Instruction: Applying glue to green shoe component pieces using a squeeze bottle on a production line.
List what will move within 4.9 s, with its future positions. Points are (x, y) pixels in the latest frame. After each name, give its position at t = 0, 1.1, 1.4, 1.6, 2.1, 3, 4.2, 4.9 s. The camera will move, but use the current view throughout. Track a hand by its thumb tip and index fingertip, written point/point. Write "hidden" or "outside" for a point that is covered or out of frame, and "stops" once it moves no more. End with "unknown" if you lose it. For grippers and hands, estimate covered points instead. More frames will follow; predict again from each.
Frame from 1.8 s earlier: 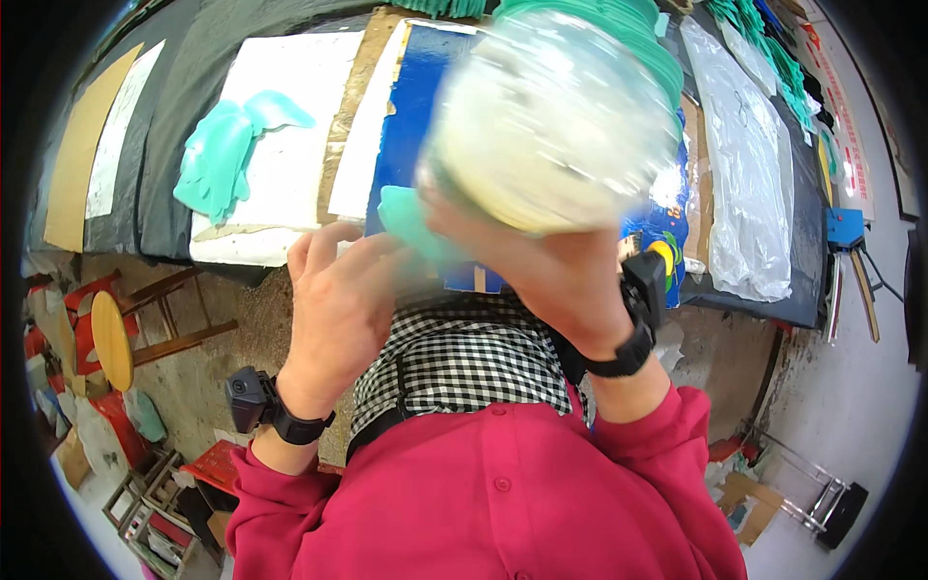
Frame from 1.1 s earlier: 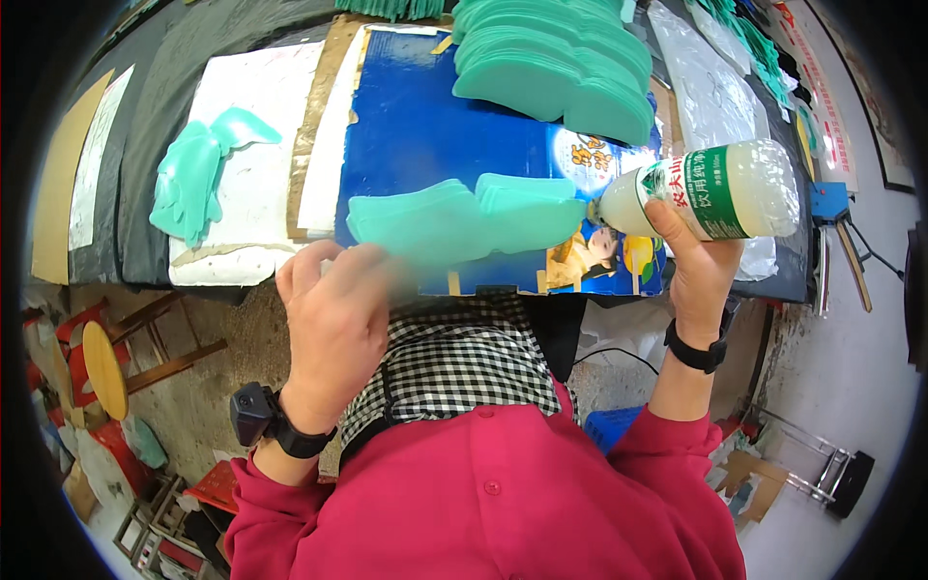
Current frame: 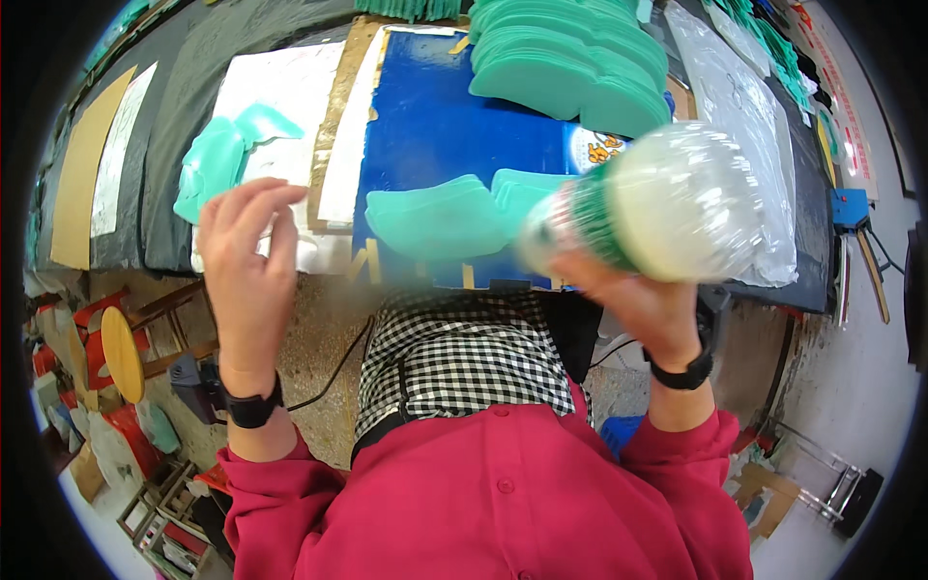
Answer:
plastic glue bottle with green label: (645, 210) (698, 187) (696, 208) (752, 230) (710, 132) (505, 35) (533, 53) (736, 158)
flat green shoe piece: (570, 96) (587, 92) (590, 95) (619, 96) (567, 143) (643, 143) (647, 149) (661, 169)
left hand: (279, 215)/(298, 198) (482, 91)/(496, 53) (501, 96)/(490, 47) (512, 87)/(504, 42) (453, 151)/(460, 134) (377, 192)/(397, 176) (367, 111)/(387, 102) (521, 151)/(529, 142)
right hand: (552, 268)/(578, 197) (626, 152)/(702, 117) (628, 177)/(700, 143) (703, 196)/(760, 183) (638, 141)/(667, 109) (450, 126)/(507, 47) (469, 140)/(528, 66) (748, 152)/(737, 136)

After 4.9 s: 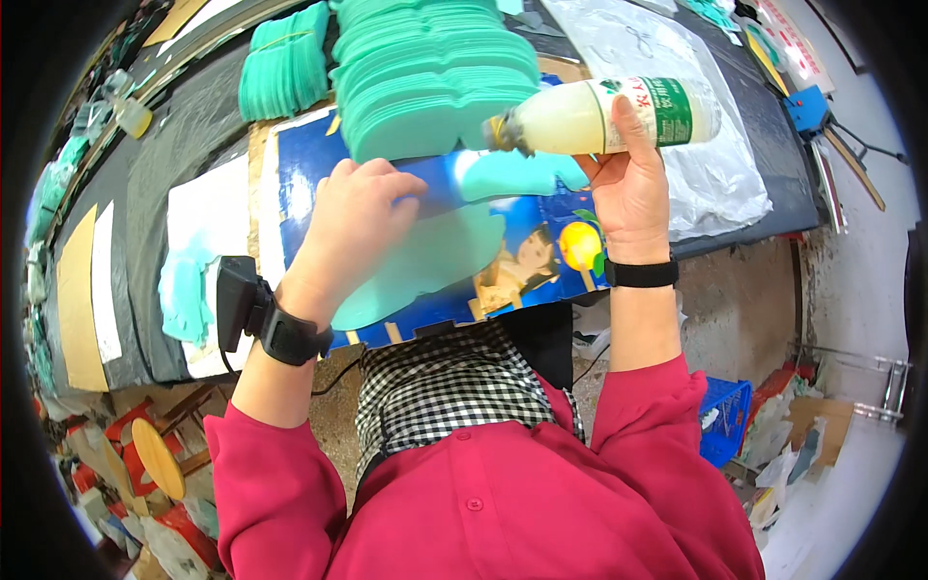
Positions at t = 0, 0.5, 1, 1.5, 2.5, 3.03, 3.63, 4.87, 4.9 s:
plastic glue bottle with green label: (612, 116) (640, 83) (694, 127) (640, 125) (660, 219) (530, 173) (576, 201) (619, 160) (631, 167)
flat green shoe piece: (500, 174) (571, 167) (545, 175) (518, 183) (445, 249) (392, 282) (391, 284) (407, 269) (407, 269)
left hand: (404, 202)/(412, 190) (460, 203)/(470, 194) (442, 185)/(437, 170) (446, 199)/(437, 182) (334, 308)/(356, 272) (350, 353)/(354, 317) (340, 355)/(347, 323) (378, 353)/(377, 320) (376, 354)/(375, 320)
right hand: (616, 104)/(610, 92) (601, 102)/(626, 74) (647, 136)/(674, 117) (585, 153)/(614, 117) (635, 237)/(651, 185) (451, 238)/(458, 214) (510, 240)/(528, 196) (571, 187)/(585, 153) (582, 188)/(596, 160)

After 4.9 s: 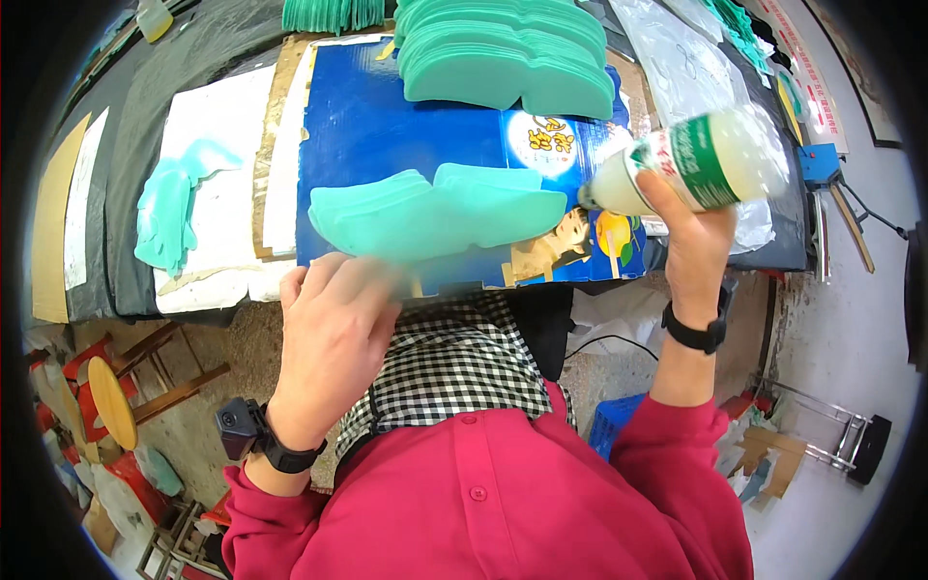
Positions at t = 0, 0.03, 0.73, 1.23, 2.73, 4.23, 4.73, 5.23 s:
plastic glue bottle with green label: (689, 164) (697, 173) (387, 137) (329, 63) (705, 234) (715, 216) (678, 130) (517, 20)
flat green shoe piece: (515, 83) (515, 83) (515, 83) (515, 83) (521, 87) (532, 93) (497, 145) (449, 154)
left hand: (388, 310)/(396, 271) (387, 310)/(394, 271) (391, 345)/(396, 318) (254, 236)/(234, 235) (458, 109)/(490, 63) (457, 98)/(472, 83) (437, 176)/(446, 149) (385, 198)/(396, 172)
right hand: (640, 175)/(655, 148) (648, 179)/(663, 158) (322, 253)/(343, 144) (289, 149)/(326, 57) (695, 235)/(709, 210) (725, 225)/(729, 197) (613, 139)/(642, 105) (457, 90)/(492, 33)

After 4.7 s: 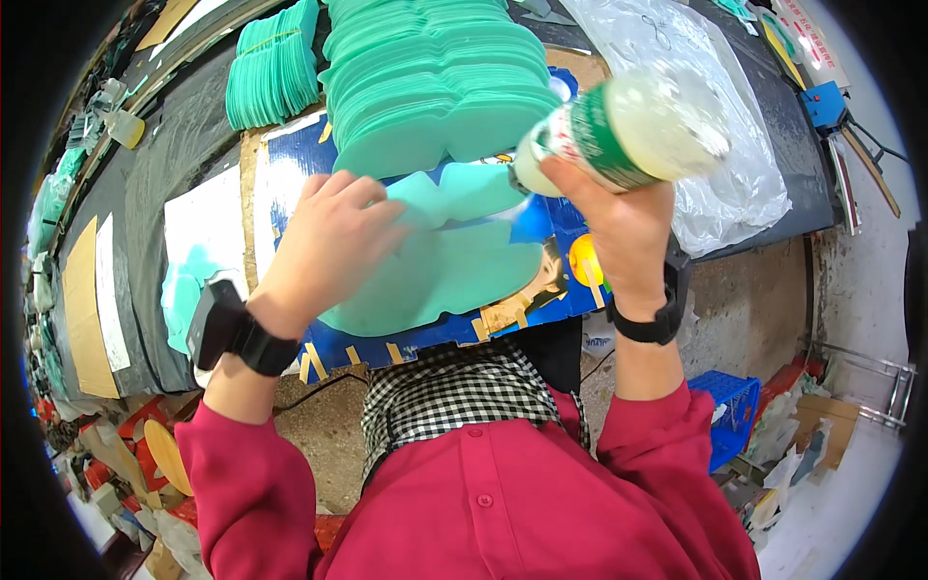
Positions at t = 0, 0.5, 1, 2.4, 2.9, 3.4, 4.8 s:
plastic glue bottle with green label: (616, 133) (396, 85) (591, 91) (569, 92) (283, 124) (598, 83) (381, 132)
flat green shoe piece: (442, 196) (395, 220) (429, 203) (429, 203) (429, 203) (443, 195) (365, 212)
flat green shoe piece: (442, 139) (442, 139) (442, 139) (439, 132) (480, 153) (475, 171) (475, 171)
left hand: (395, 238)/(399, 209) (354, 269)/(358, 243) (346, 192)/(357, 164) (383, 144)/(337, 158) (282, 126)/(317, 108) (396, 184)/(404, 171) (310, 202)/(318, 193)
right hand: (540, 168)/(570, 116) (361, 179)/(382, 104) (530, 127)/(558, 88) (507, 137)/(524, 99) (295, 203)/(328, 118) (541, 131)/(577, 78) (370, 221)/(400, 136)

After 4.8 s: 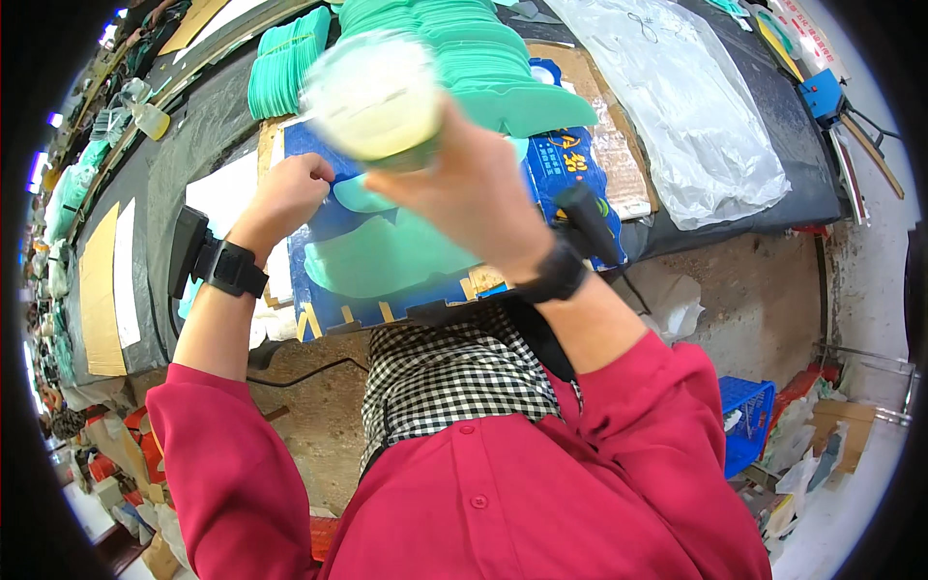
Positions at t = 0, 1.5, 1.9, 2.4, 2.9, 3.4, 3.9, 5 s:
plastic glue bottle with green label: (377, 104) (639, 166) (533, 151) (458, 107) (575, 159) (266, 183) (246, 260) (613, 133)
flat green shoe piece: (370, 193) (420, 219) (412, 237) (415, 253) (415, 252) (352, 270) hidden (437, 253)
left hand: (320, 185)/(328, 180) (328, 266)/(337, 253) (353, 293)/(365, 265) (375, 303)/(372, 271) (374, 302)/(373, 283) (379, 319)/(373, 290) (357, 348)/(350, 329) (369, 317)/(366, 289)
right hand: (366, 180)/(393, 107) (658, 163)/(645, 133) (458, 209)/(480, 155) (407, 178)/(422, 123) (502, 213)/(524, 169) (283, 249)/(285, 194) (292, 299)/(264, 241) (557, 172)/(571, 142)

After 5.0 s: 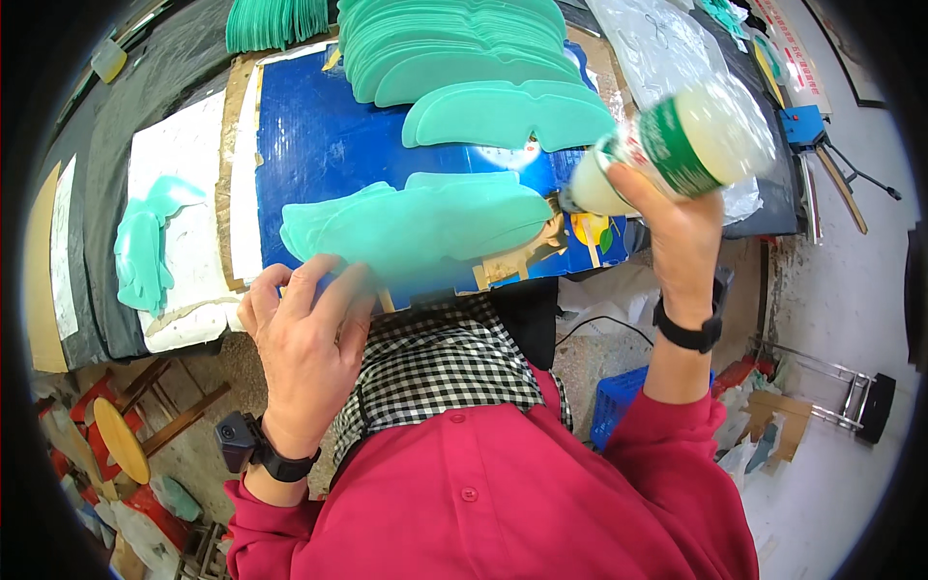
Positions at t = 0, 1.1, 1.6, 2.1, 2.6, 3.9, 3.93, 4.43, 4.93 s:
plastic glue bottle with green label: (670, 149) (694, 172) (577, 98) (644, 81) (699, 145) (701, 128) (710, 139) (699, 165) (465, 73)
flat green shoe piece: (512, 115) (512, 115) (445, 125) (489, 113) (509, 110) (535, 113) (535, 113) (494, 116) (589, 134)
left hand: (357, 305)/(357, 273) (368, 138)/(350, 126) (414, 147)/(381, 153) (376, 150)/(342, 152) (375, 155)/(376, 139) (376, 194)/(401, 170) (376, 193)/(402, 169) (382, 192)/(407, 173) (262, 189)/(283, 171)
right hand: (606, 173)/(620, 143) (675, 163)/(716, 129) (499, 136)/(530, 88) (558, 108)/(585, 80) (644, 137)/(665, 120) (640, 127)/(657, 110) (647, 135)/(666, 118) (640, 151)/(683, 132) (385, 142)/(413, 74)

